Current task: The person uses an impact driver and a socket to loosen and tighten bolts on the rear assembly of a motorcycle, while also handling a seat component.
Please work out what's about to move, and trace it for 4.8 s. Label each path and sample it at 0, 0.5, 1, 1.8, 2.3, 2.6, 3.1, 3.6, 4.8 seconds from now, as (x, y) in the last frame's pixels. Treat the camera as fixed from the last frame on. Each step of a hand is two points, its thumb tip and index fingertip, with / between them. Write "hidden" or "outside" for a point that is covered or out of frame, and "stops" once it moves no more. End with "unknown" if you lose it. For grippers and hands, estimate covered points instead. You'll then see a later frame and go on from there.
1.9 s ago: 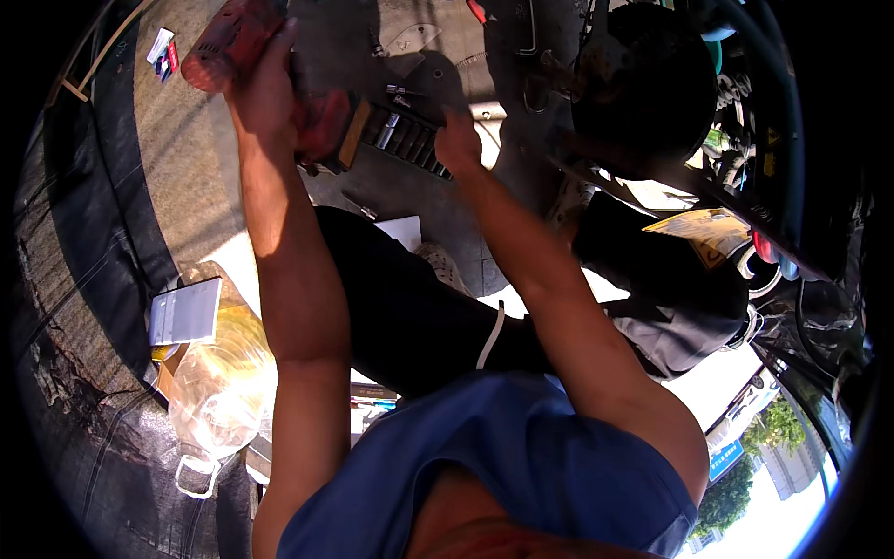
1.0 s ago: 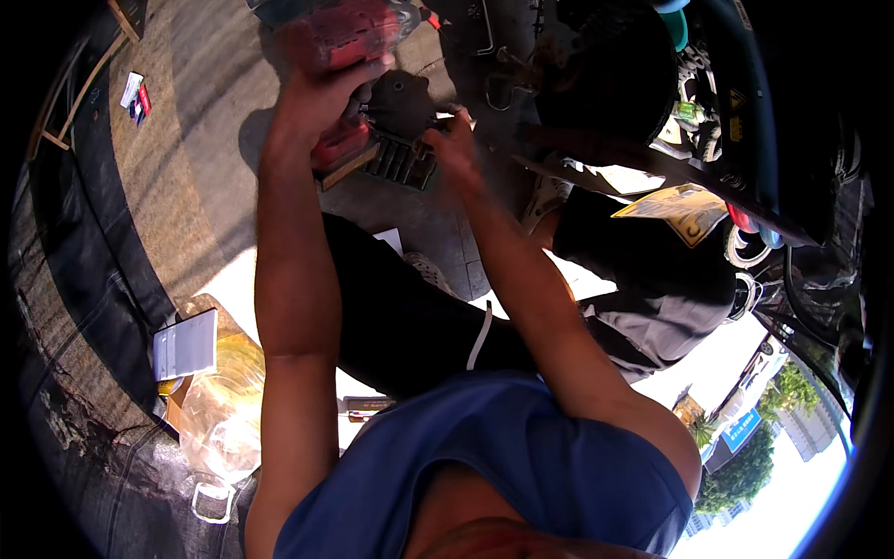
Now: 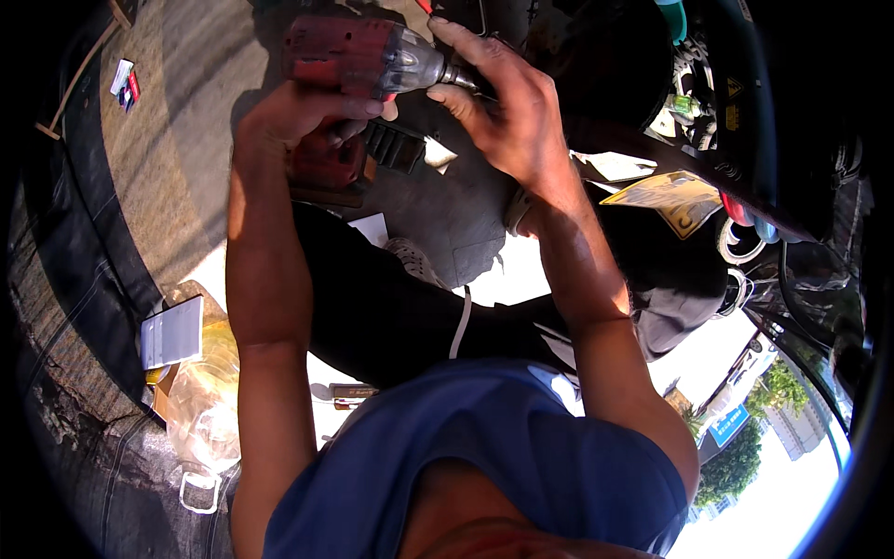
red cordless impact driver: (349, 77) (402, 40) (427, 20) (430, 16) (436, 16) (440, 13) (441, 12) stops
short dark socket: (472, 82) outside outside outside outside outside outside outside hidden
left hand: (380, 105)/(379, 93) (438, 23)/(436, 37) outside/(459, 5) outside/(454, 9) (464, 13)/(448, 24) (467, 13)/(451, 25) (467, 15)/(453, 25) (476, 9)/(462, 18) (472, 14)/(455, 22)
right hand: (441, 90)/(450, 29) (440, 87)/(443, 80) (446, 54)/(439, 61) (443, 51)/(435, 55) (445, 54)/(441, 56) (448, 54)/(443, 54) (451, 53)/(445, 58) (462, 50)/(457, 55) (460, 48)/(450, 61)

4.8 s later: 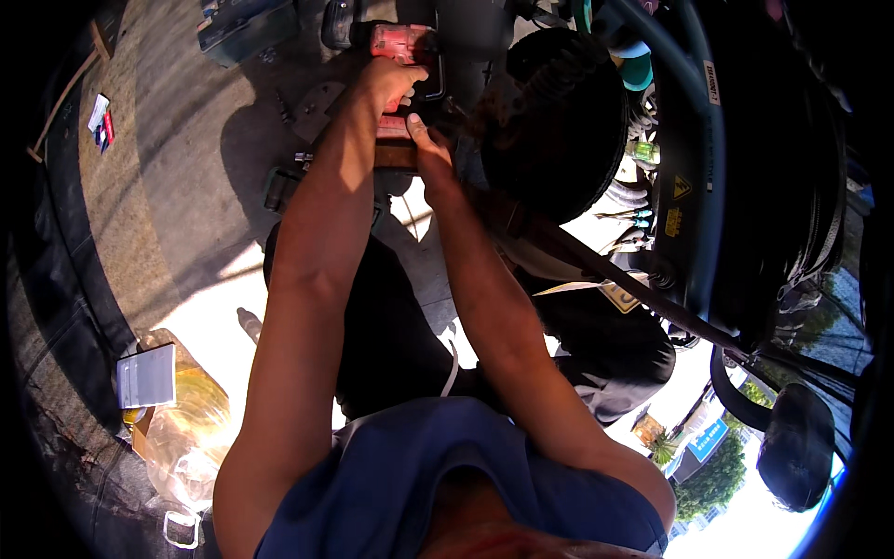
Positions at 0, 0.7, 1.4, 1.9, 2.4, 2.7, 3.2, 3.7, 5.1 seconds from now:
red cordless impact driver: (401, 75) (397, 93) (410, 211) (360, 257) (337, 252) (340, 249) (392, 241) (391, 243) (353, 257)
small dark metal fastener: hidden hidden (285, 88) (301, 93) (314, 98) (338, 105) (449, 100) (450, 97) hidden
left hand: (426, 74)/(410, 81) (354, 83)/(365, 84) (274, 61)/(269, 83) (254, 168)/(242, 166) (313, 131)/(319, 118) (353, 127)/(352, 121) (462, 99)/(468, 101) (469, 103)/(467, 98) (430, 85)/(428, 68)
right hand: (411, 116)/(402, 126) (364, 112)/(377, 92) (375, 216)/(380, 223) (367, 269)/(371, 236) (351, 258)/(349, 228) (355, 262)/(351, 229) (351, 259)/(349, 232) (343, 260)/(349, 234) (354, 263)/(358, 230)

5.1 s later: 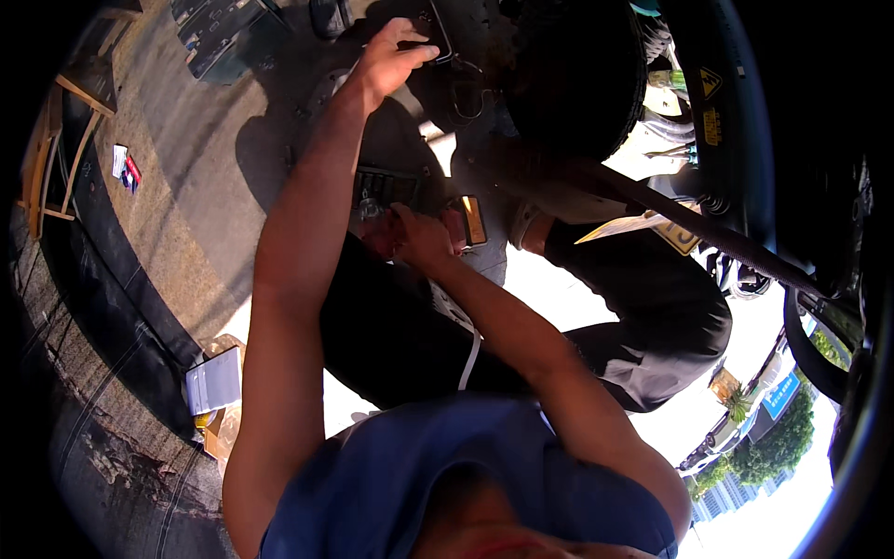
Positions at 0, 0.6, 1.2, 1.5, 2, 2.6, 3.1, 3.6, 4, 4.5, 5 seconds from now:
red cordless impact driver: (398, 233) (414, 199) (457, 168) (466, 179) (455, 178) (361, 100) (364, 101) (374, 99) stops
long chrome socket: hidden hidden (362, 124) (392, 163) (383, 150) (412, 27) (447, 53) (458, 57) (444, 62) stops
left hand: (431, 48)/(425, 32) (334, 180)/(337, 163) (381, 141)/(379, 114) (401, 181)/(403, 139) (412, 176)/(418, 122) (385, 105)/(380, 81) (375, 97)/(389, 89) (386, 93)/(397, 88) (390, 94)/(397, 87) (390, 94)/(397, 85) (396, 92)/(403, 83)
right hand: (400, 239)/(399, 206) (416, 200)/(406, 174) (433, 192)/(433, 178) (449, 212)/(442, 196) (442, 208)/(432, 171) (385, 113)/(371, 105) (393, 159)/(386, 162) (398, 160)/(396, 166) (395, 161)/(392, 165) (392, 159)/(390, 159) (399, 153)/(394, 153)

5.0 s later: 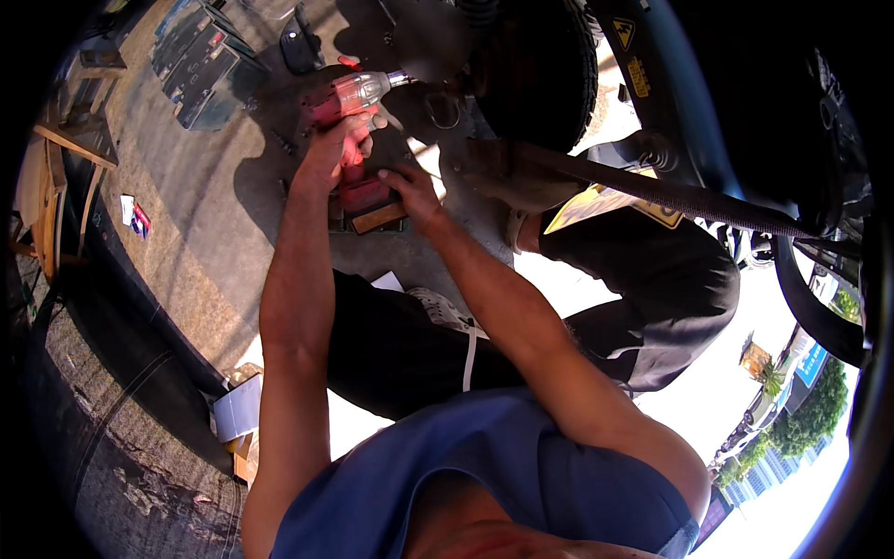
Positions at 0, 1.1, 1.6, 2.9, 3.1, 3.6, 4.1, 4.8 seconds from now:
red cordless impact driver: (349, 122) (340, 127) (342, 132) (351, 129) (349, 129) (347, 129) (350, 126) (487, 263)
long chrome socket: (407, 77) (424, 69) (424, 69) (436, 66) (430, 69) (431, 68) (431, 67) (384, 220)
left hand: (364, 116)/(372, 106) (366, 107)/(376, 108) (369, 110)/(377, 106) (377, 109)/(388, 109) (374, 111)/(382, 112) (375, 107)/(380, 113) (376, 106)/(382, 111) (361, 196)/(408, 105)
right hand: (380, 172)/(377, 174) (382, 172)/(382, 186) (385, 173)/(385, 183) (372, 168)/(386, 152) (369, 185)/(385, 175) (369, 181)/(387, 176) (367, 181)/(385, 172) (473, 255)/(466, 239)

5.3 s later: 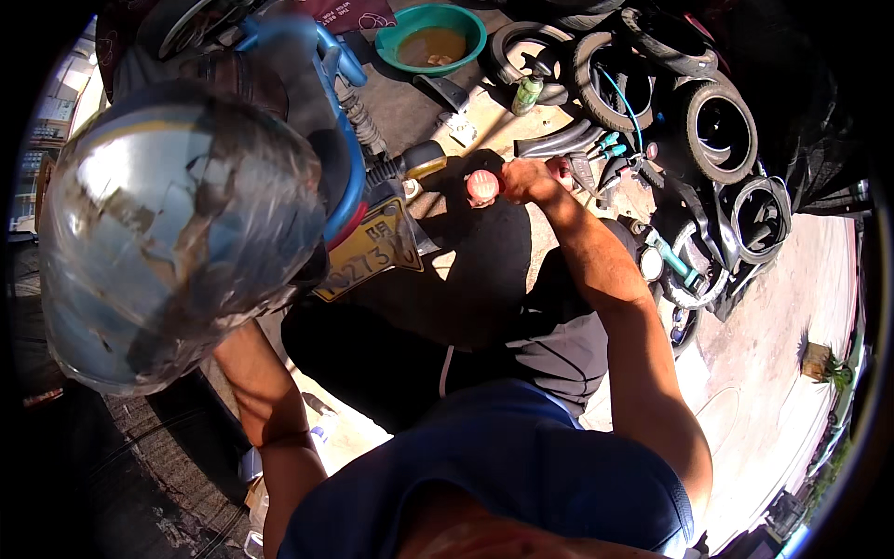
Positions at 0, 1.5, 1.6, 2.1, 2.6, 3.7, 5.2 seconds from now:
red cordless impact driver: (489, 186) (499, 186) (499, 186) (499, 186) hidden hidden (490, 135)
long chrome socket: hidden (465, 246) (465, 246) (465, 246) (465, 246) (465, 246) (417, 145)
small metal nut: hidden (457, 136) (456, 130) (418, 151) (396, 165) hidden hidden
left hand: (173, 217)/(179, 184) (154, 284)/(134, 271) (158, 285)/(136, 269) (165, 257)/(157, 236) (166, 248)/(157, 228) (161, 253)/(158, 230) (157, 233)/(160, 213)
right hand: (502, 191)/(504, 187) (462, 152)/(462, 135) (458, 140)/(457, 128) (408, 157)/(411, 153) (392, 173)/(392, 163) (392, 146)/(403, 165) (474, 162)/(466, 163)

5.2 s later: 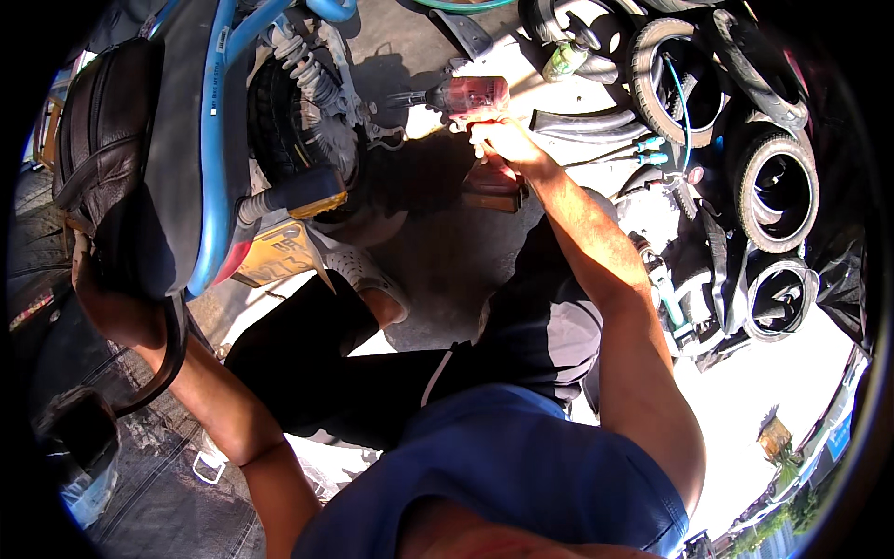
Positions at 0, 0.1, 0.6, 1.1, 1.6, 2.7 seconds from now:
red cordless impact driver: (478, 119) (476, 111) (460, 110) (446, 104) (446, 107) (442, 188)
long chrome socket: (401, 99) (397, 88) (386, 104) (377, 108) (379, 109) hidden
right hand: (472, 130)/(462, 129) (467, 123)/(459, 123) (452, 119)/(444, 126) (436, 123)/(443, 117) (434, 124)/(438, 119) (473, 185)/(455, 158)

